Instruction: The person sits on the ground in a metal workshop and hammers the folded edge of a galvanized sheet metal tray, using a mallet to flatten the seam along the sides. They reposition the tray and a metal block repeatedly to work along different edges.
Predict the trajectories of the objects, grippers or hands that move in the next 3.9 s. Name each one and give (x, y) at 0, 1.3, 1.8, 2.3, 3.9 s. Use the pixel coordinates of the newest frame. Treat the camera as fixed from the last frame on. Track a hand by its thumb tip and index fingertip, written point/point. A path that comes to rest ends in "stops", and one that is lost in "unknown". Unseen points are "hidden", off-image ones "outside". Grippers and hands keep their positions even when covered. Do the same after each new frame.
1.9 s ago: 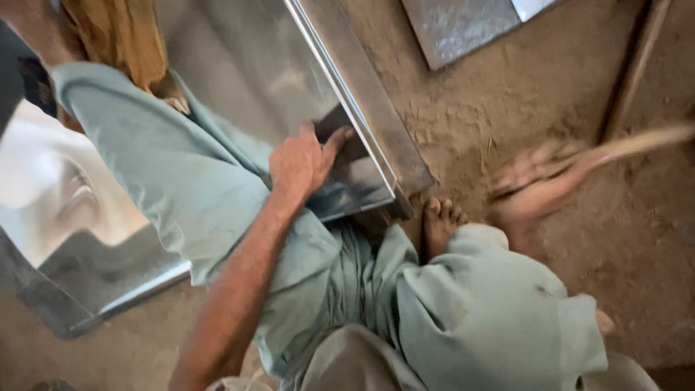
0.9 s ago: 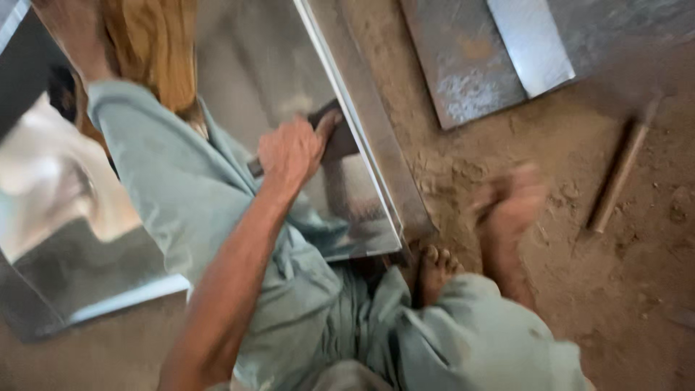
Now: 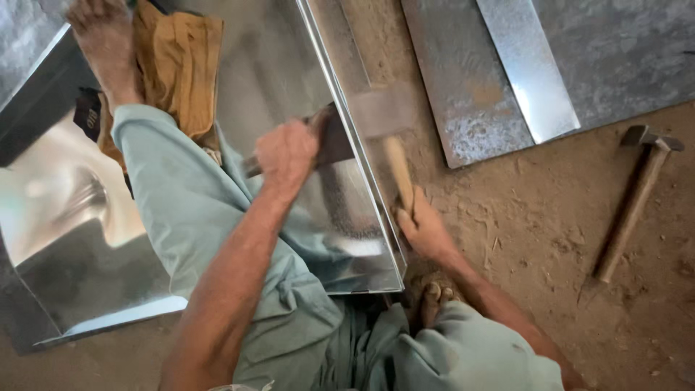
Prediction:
galvanized sheet metal tray: (206, 174) (206, 174) (206, 174) (206, 174) (107, 254)
square-headed mallet: (389, 136) (595, 55) (411, 123) (434, 180) (503, 275)
wide steel chisel block: (320, 141) (296, 78) (321, 145) (358, 203) hidden
left hand: (323, 112)/(297, 135) (300, 36)/(278, 67) (338, 125)/(311, 144) (367, 187)/(338, 197) (11, 389)/(51, 368)
right hand: (440, 185)/(437, 193) (439, 108)/(435, 113) (407, 201)/(417, 195) (428, 258)/(438, 239) (352, 89)/(360, 71)

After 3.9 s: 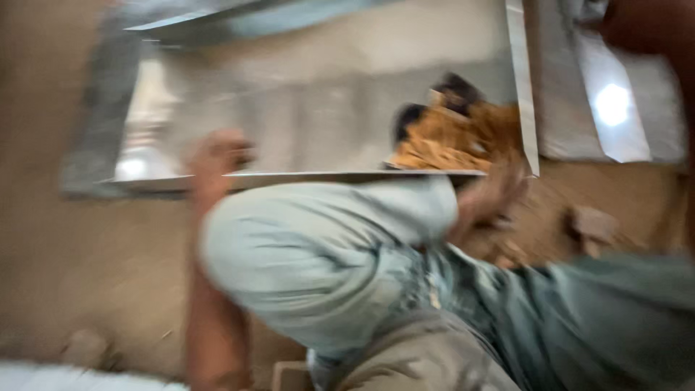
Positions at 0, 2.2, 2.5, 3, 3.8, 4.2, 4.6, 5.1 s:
galvanized sheet metal tray: (320, 98) outside outside (239, 2) (329, 48) (313, 97) (320, 93) (327, 90)
orange and black cloth: (456, 136) (456, 136) (456, 136) (456, 136) (456, 136) (456, 136) (456, 136) outside
right hand: (556, 48)/(562, 43) (490, 43)/(487, 61) outside outside (267, 104)/(236, 80) (474, 165)/(494, 154) (581, 139)/(589, 135) outside

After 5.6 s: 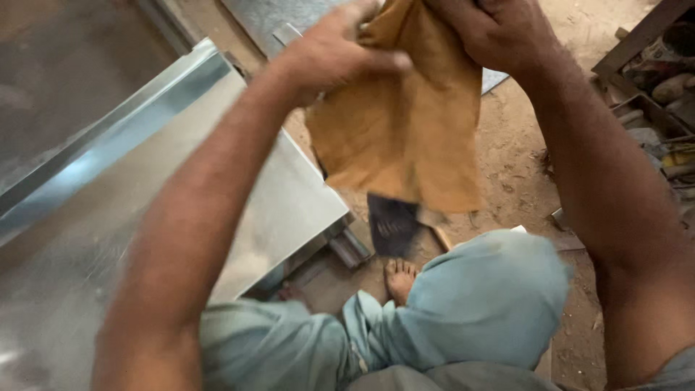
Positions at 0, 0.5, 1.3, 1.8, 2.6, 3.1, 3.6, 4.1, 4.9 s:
galvanized sheet metal tray: (119, 244) (119, 244) (119, 244) (119, 244) (119, 244) (119, 244) (119, 244) (119, 244) (161, 231)
wide steel chisel block: (523, 254) (523, 254) (523, 254) (521, 263) (480, 201) (197, 151) (247, 169) (246, 159) (246, 159)
orange and black cloth: (402, 119) (93, 204) (253, 184) (244, 232) (232, 173) (215, 121) stops
small wooden-handled hammer: (457, 162) (457, 162) (457, 162) (457, 162) (457, 162) (476, 179) (389, 169) (394, 173) (394, 173)
long bent wire pin: (377, 53) (377, 53) (377, 53) (377, 53) (377, 53) (377, 53) (377, 53) (326, 48) (237, 39)
left hand: (412, 62)/(385, 4) outside (237, 149)/(210, 123) (231, 212)/(210, 192) (283, 177)/(270, 163) (209, 170)/(177, 151) (239, 200)/(243, 168) (259, 88)/(234, 77) (244, 104)/(222, 73)
right hand: (442, 1)/(437, 1) (284, 212)/(258, 186) (387, 193)/(391, 171) (506, 278)/(529, 260) (352, 235)/(349, 218) (470, 183)/(487, 172) (397, 151)/(398, 149) (377, 72)/(382, 74) (244, 41)/(257, 31)

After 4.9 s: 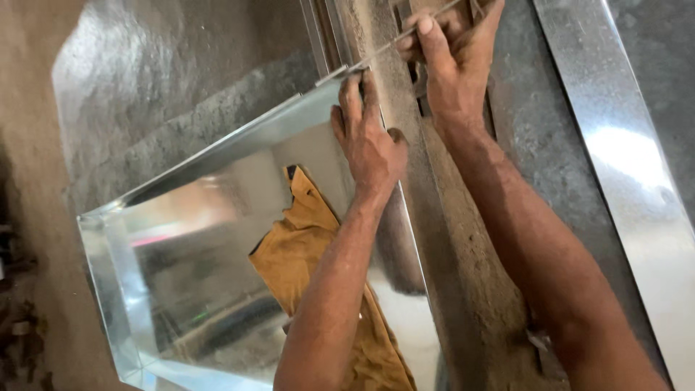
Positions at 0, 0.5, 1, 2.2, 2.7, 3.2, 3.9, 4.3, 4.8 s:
galvanized sheet metal tray: (255, 266) (256, 262) (256, 261) (253, 259) (258, 269) (221, 345) (221, 345) (220, 337) (228, 314)
long galvanized metal strip: (630, 163) (630, 163) (630, 163) (630, 163) (643, 174) (649, 154) (667, 141) (536, 187) (548, 215)
long bent wire pin: (407, 34) (408, 32) (387, 33) hidden hidden hidden hidden hidden hidden
left hand: (390, 132)/(364, 74) (392, 134)/(364, 77) (391, 132)/(363, 77) (391, 116)/(353, 92) (392, 117)/(370, 67) (395, 155)/(392, 132) (357, 142)/(368, 137) (366, 33)/(375, 54) (370, 29)/(377, 47)
right hand: (427, 20)/outside (423, 22)/outside (379, 57)/outside (337, 108)/(334, 57) (610, 263)/(676, 215) (673, 292)/outside (681, 290)/(690, 289) outside/(630, 377) outside

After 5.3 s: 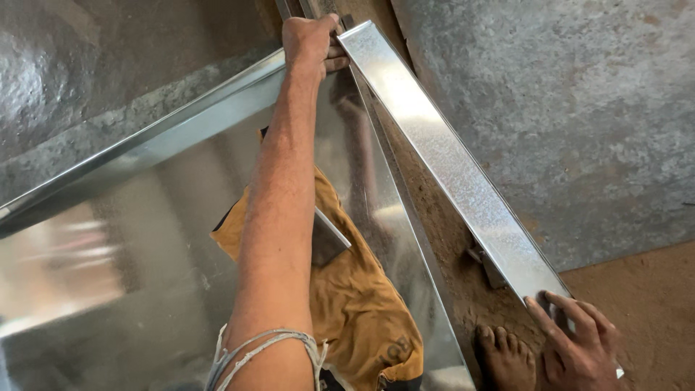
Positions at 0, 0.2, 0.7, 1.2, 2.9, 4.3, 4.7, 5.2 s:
galvanized sheet metal tray: (195, 272) (194, 271) (198, 268) (220, 254) (220, 254) (211, 257) (224, 266) (206, 264)
small wooden-handled hammer: (480, 258) (480, 258) (480, 258) (480, 258) (503, 263) (371, 45) (387, 9) (382, 48)
long galvanized metal strip: (456, 174) (455, 175) (473, 181) (468, 213) (386, 209) (362, 198) (365, 198) (355, 202)
left hand: (337, 11)/(341, 25) (335, 13)/(338, 24) (337, 11)/(339, 22) (357, 92)/(340, 90) (348, 208)/(343, 182) (313, 34)/(296, 23) (308, 30)/(302, 21) (297, 59)/(296, 47)
right hand: (551, 333)/(530, 305) (549, 331)/(527, 304) (558, 333)/(540, 306) outside/(549, 326) (528, 288)/(535, 280) (397, 95)/(392, 67) (385, 41)/outside (390, 99)/(396, 63)

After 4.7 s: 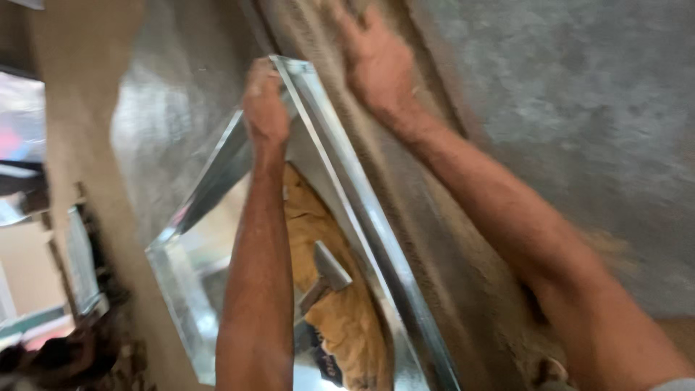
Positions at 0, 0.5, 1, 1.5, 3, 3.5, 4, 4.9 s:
galvanized sheet metal tray: (293, 266) (282, 264) (289, 267) (283, 259) (327, 209) (312, 247) (296, 289) (304, 297)
small wooden-handled hammer: (339, 13) (354, 55) (338, 22) (336, 40) (585, 208) outside stops
long galvanized metal strip: (375, 223) (369, 224) (366, 220) (364, 215) (374, 216) (417, 261) (466, 313) (480, 300)
left hand: (275, 64)/(274, 50) (283, 90)/(280, 76) (281, 86)/(277, 71) (299, 84)/(299, 67) (359, 59)/(347, 50) unknown
right hand: (357, 44)/outside (386, 104)/(379, 63) (357, 64)/(347, 23) (368, 69)/(356, 30) (622, 241)/(639, 208) outside outside outside

